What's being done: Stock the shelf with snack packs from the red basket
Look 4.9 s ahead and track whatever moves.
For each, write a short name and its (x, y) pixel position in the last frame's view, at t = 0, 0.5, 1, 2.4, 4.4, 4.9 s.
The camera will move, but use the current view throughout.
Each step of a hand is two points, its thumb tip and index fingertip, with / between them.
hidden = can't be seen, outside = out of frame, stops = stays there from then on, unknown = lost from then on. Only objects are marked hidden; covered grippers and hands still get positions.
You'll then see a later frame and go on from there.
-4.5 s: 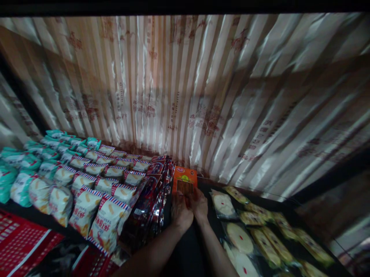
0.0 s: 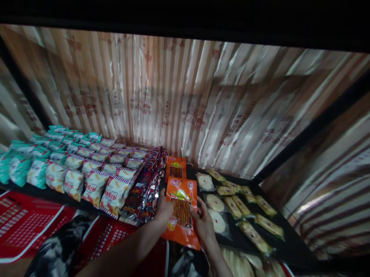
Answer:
orange snack pack: (182, 212) (178, 180) (177, 175) stops
orange snack pack: hidden hidden hidden hidden (127, 248) outside
right hand: (191, 207)/(196, 197) (186, 178)/(188, 173) (185, 174)/(185, 173) (174, 217)/(171, 212) outside outside

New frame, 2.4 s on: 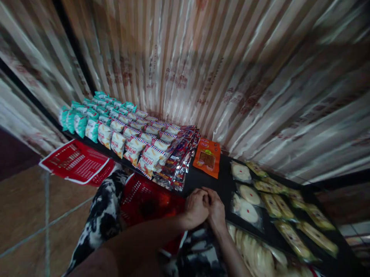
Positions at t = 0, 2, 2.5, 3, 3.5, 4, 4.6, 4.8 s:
orange snack pack: hidden (157, 204) (152, 240) (180, 239) (208, 199) (213, 172) (211, 166) (211, 167)
right hand: (205, 195)/(201, 190) (157, 228)/(149, 233) (169, 237)/(167, 233) (203, 238)/(201, 229) (223, 196)/(221, 194) (225, 166)/(225, 164) (221, 163)/(220, 161) (220, 163)/(219, 162)

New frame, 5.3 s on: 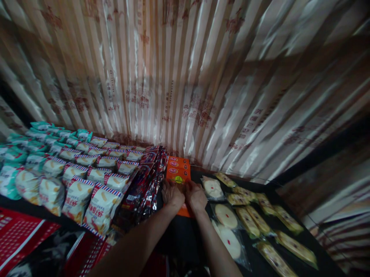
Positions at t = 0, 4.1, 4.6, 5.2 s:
orange snack pack: (180, 190) (179, 172) stops
orange snack pack: hidden outside (183, 260) (179, 205)
right hand: (189, 185)/(189, 181) outside (202, 257)/(207, 233) (192, 199)/(190, 192)

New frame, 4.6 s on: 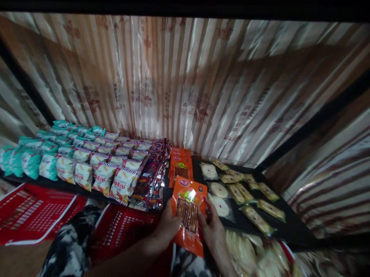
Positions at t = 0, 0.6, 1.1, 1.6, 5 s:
orange snack pack: (187, 215) (183, 183) (182, 180) stops
left hand: (180, 217)/(173, 198) (178, 184)/(174, 175) (180, 182)/(174, 175) (183, 185)/(175, 175) (144, 273)/(156, 275)
right hand: (201, 211)/(205, 199) (193, 178)/(191, 174) (192, 177)/(189, 173) (192, 177)/(190, 174) (166, 270)/(166, 255)

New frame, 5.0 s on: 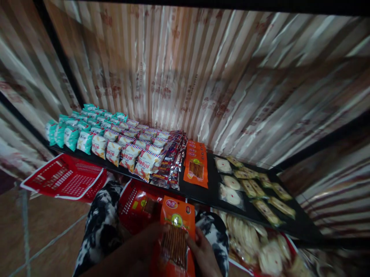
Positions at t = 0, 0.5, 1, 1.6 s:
orange snack pack: (175, 241) (201, 211) (202, 184) (200, 178)
left hand: (174, 228)/(181, 233) (192, 206)/(187, 191) (198, 182)/(196, 175) (198, 176)/(195, 171)
right hand: (187, 232)/(183, 225) (211, 205)/(211, 198) (211, 179)/(210, 176) (208, 174)/(208, 171)

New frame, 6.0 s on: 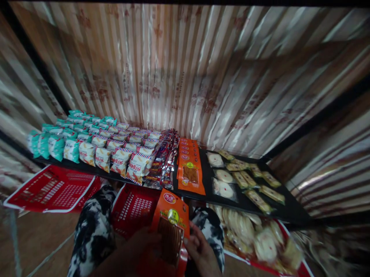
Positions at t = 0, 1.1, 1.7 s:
orange snack pack: (170, 237) (194, 183) (192, 183)
right hand: (185, 235)/(186, 223) (205, 179)/(204, 176) (202, 179)/(201, 176)

